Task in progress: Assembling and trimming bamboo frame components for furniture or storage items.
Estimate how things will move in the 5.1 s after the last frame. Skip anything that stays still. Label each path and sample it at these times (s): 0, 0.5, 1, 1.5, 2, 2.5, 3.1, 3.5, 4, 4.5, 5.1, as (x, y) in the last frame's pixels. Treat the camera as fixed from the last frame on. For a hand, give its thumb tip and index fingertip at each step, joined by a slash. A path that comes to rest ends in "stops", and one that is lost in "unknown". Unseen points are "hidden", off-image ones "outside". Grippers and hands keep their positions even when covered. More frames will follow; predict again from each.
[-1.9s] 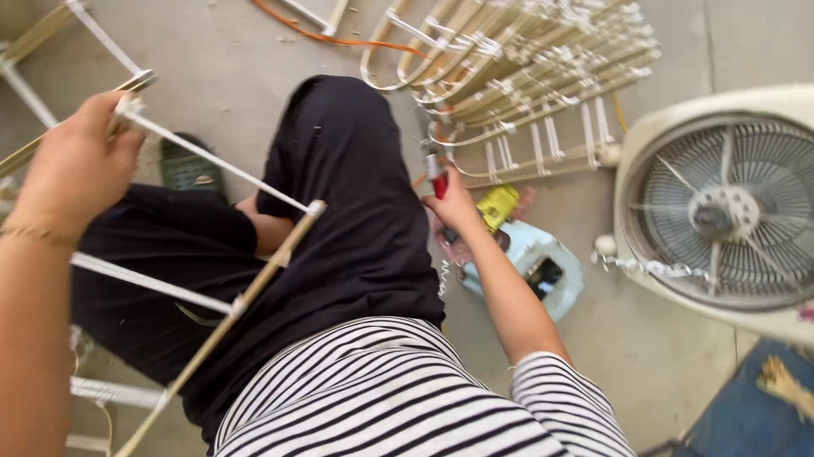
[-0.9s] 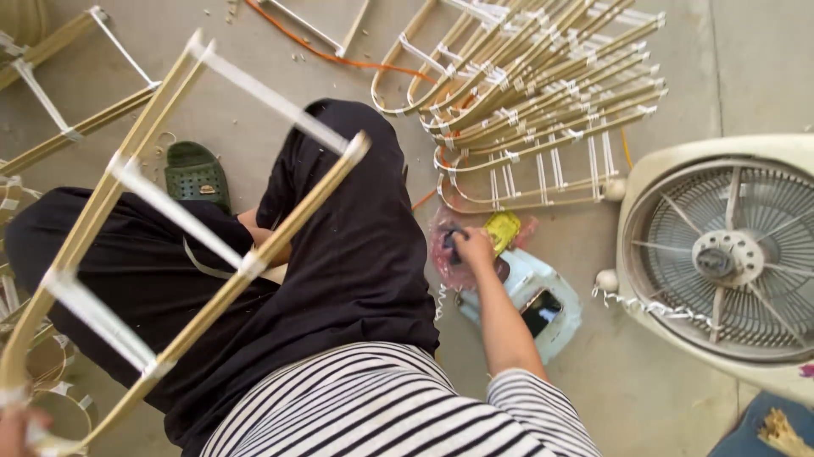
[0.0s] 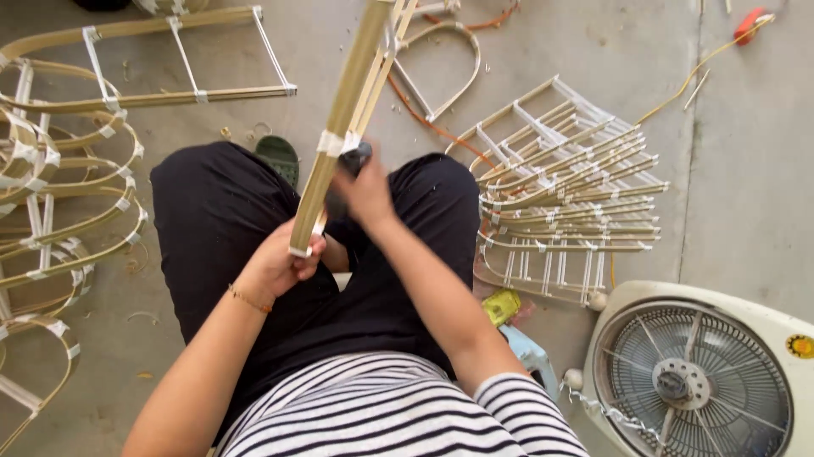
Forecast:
U-shaped bamboo frame with white rungs: (346, 127) (381, 105) (309, 121) (331, 130) (467, 165) (196, 188) (258, 54) (286, 91) (511, 116) (536, 186) (470, 154)
gray work glove with red cuff: (348, 171) (394, 199) (355, 162) (355, 162) (355, 162) (355, 162) (360, 162) (367, 164) (459, 148) (468, 208) (501, 208)
left hand: (316, 234)/(321, 223) (308, 235)/(320, 223) (303, 228)/(322, 204) (318, 254)/(341, 228) (349, 338)/(369, 319) (291, 264)/(313, 272) (332, 123)/(347, 131) (354, 137)/(372, 147) (400, 230)/(405, 239) (415, 288)/(417, 300) (368, 247)/(373, 254)
right hand: (324, 173)/(350, 149) (396, 196)/(403, 162) (412, 174)/(409, 161) (387, 194)/(382, 167) (380, 260)/(364, 252) (459, 170)/(445, 162) (348, 191)/(349, 187) (355, 165)/(360, 162) (510, 164)/(513, 149) (468, 208)/(475, 186) (491, 204)/(481, 196)

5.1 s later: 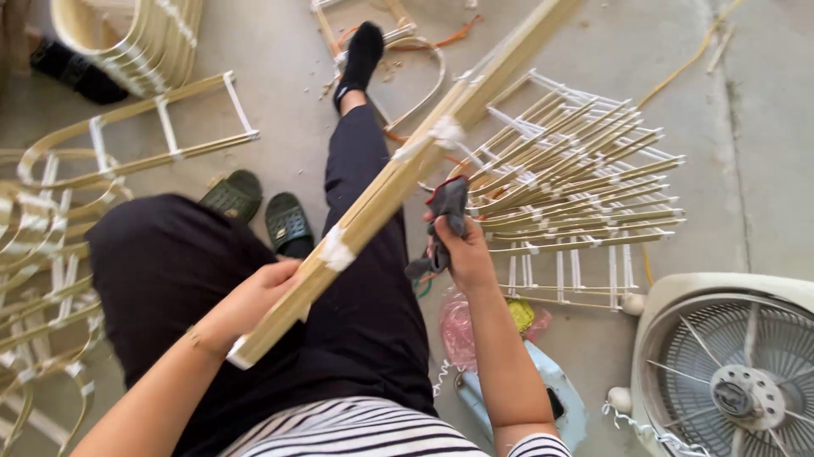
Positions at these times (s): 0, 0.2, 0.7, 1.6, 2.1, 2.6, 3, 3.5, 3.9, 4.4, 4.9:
U-shaped bamboo frame with white rungs: (407, 171) (391, 181) (353, 309) (327, 296) (322, 237) (308, 266) (296, 276) (296, 267) (422, 242) (344, 198) (367, 189)
gray work glove with red cuff: (443, 222) (457, 200) (369, 240) (363, 272) (401, 244) (399, 241) (347, 247) (387, 205) (434, 185) (336, 260) (337, 261)
left hand: (310, 281)/(319, 287) (297, 303)/(308, 305) (314, 297)/(333, 304) (330, 297)/(333, 317) (249, 226)/(261, 206) (326, 275)/(334, 283) (324, 287)/(322, 307) (326, 286)/(321, 306) (312, 270)/(333, 280) (323, 284)/(336, 283) (316, 290)/(319, 289)
right hand: (432, 219)/(424, 212) (459, 194)/(441, 199) (392, 233)/(381, 231) (377, 242)/(391, 214) (408, 241)/(399, 224) (396, 233)/(394, 230) (359, 222)/(380, 199) (376, 199)/(391, 185) (428, 172)/(422, 175) (337, 260)/(348, 235) (333, 251)/(348, 216)

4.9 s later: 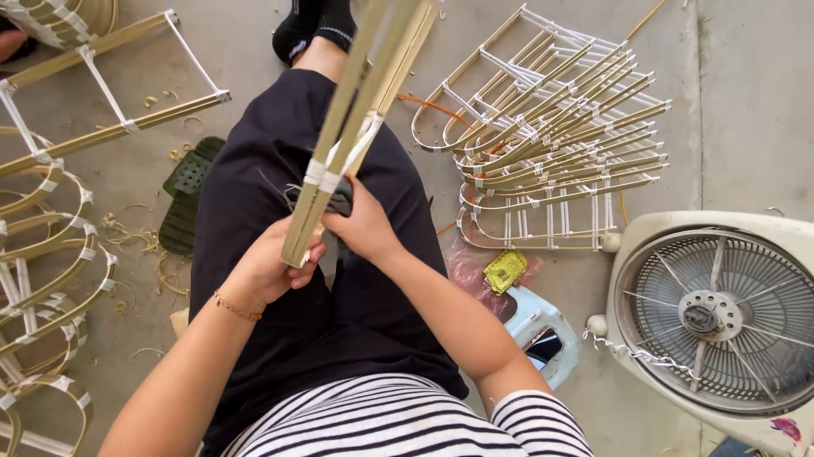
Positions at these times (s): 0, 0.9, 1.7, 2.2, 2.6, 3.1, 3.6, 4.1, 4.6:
U-shaped bamboo frame with white rungs: (356, 114) (325, 55) (331, 79) (311, 74) (266, 175) (71, 139) (130, 143) (146, 164) (173, 142)
gray work glove with red cuff: (333, 199) (386, 210) (374, 248) (372, 251) (331, 248) (386, 228) (387, 227) (383, 228) (396, 226)
left hand: (317, 233)/(320, 232) (257, 159)/(261, 130) (258, 168)/(267, 138) (267, 199)/(272, 167) (230, 251)/(247, 247) (121, 205)/(138, 210) (228, 239)/(209, 239) (230, 204)/(230, 212) (213, 209)/(207, 211)
right hand: (329, 189)/(340, 148) (374, 216)/(383, 190) (365, 245)/(378, 217) (378, 246)/(384, 225) (367, 223)/(355, 211) (412, 210)/(404, 197) (431, 187)/(421, 184) (433, 185)/(423, 191) (438, 174)/(423, 181)

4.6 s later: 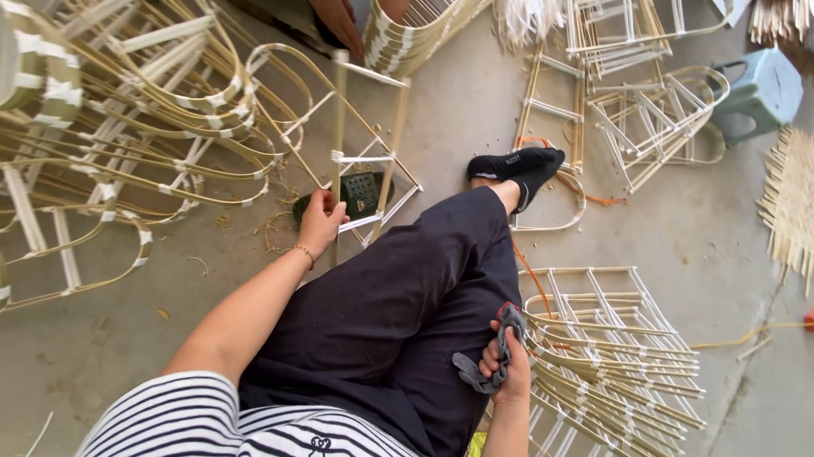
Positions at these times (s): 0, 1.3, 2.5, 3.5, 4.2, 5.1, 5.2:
U-shaped bamboo frame with white rungs: (366, 152) hidden (333, 123) stops
gray work glove with red cuff: (495, 349) (509, 427) (480, 437) stops
green-handled scissors: hidden (487, 358) (487, 358) hidden hidden (452, 348) (452, 349)
U-shaped bamboo frame with doubled strips: hidden hidden (594, 307) (586, 314) (571, 308) (468, 255) (479, 260)
left hand: (338, 205)/(329, 202) (449, 234)/(457, 202) (446, 246)/(447, 231) (495, 284)/(514, 272) (499, 293)/(508, 283) (457, 279)/(458, 280) (462, 290)/(467, 285)
right hand: (511, 331)/(493, 325) (507, 418)/(518, 411) (557, 335)/(559, 328) (517, 383)/(532, 362) (514, 398)/(531, 374) (437, 354)/(447, 358) (439, 357)/(455, 361)

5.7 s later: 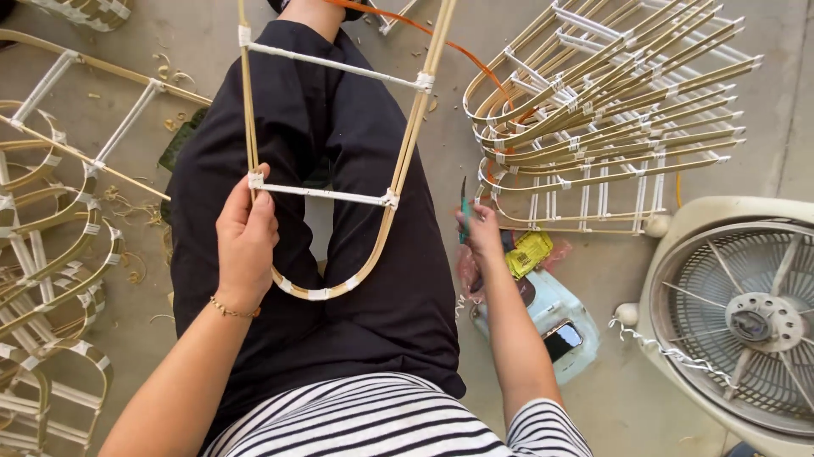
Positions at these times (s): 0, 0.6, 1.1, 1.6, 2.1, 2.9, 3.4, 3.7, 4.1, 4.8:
green-handled scissors: (464, 213) (322, 281) (323, 261) (318, 257) (314, 251) (315, 252) (303, 253) (316, 247) (312, 250) (313, 256)
U-shaped bamboo frame with doubled strips: (333, 127) (325, 132) (319, 131) (325, 138) (317, 132) (321, 136) (312, 132) (325, 138) stops
left hand: (266, 193)/(270, 167) (243, 198)/(267, 178) (244, 205)/(265, 180) stops
right hand: (461, 216)/(477, 204) (333, 281)/(306, 304) (315, 259)/(305, 290) (306, 270)/(306, 285) (288, 256)/(303, 277) (300, 245)/(312, 285) (290, 237)/(300, 283) (293, 248)/(313, 277) (293, 239)/(310, 279) (300, 244)/(304, 288)

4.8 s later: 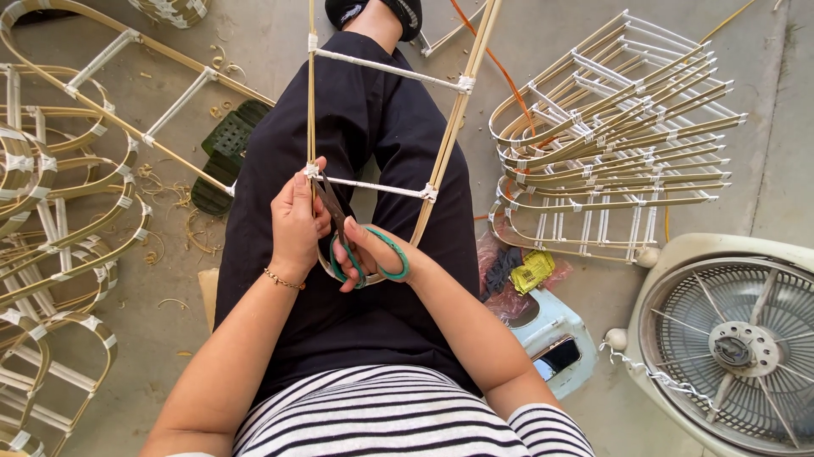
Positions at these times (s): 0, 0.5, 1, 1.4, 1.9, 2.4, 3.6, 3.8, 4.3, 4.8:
green-handled scissors: (348, 235) (358, 197) (367, 238) (432, 273) (417, 274) (414, 278) (403, 287) (404, 291) (392, 280) (399, 292)
U-shaped bamboo frame with doubled strips: (382, 127) (406, 134) (390, 136) (354, 159) (344, 152) (341, 149) (386, 139) (386, 141) (378, 143) (373, 142)
left hand: (302, 173)/(325, 159) (310, 180)/(332, 165) (317, 185)/(334, 169) (305, 210)/(295, 177) (380, 215)/(375, 203) (390, 206)/(383, 211) (362, 196)/(404, 196) (349, 216)/(402, 203) (359, 225)/(398, 215) (348, 221)/(395, 212)
right hand: (353, 215)/(344, 259) (339, 201)/(338, 226) (377, 225)/(362, 260) (446, 252)/(415, 292) (423, 254)/(401, 294) (419, 261)/(399, 299) (426, 277)/(393, 328) (426, 282)/(396, 334) (416, 277)/(375, 314) (427, 276)/(397, 326)

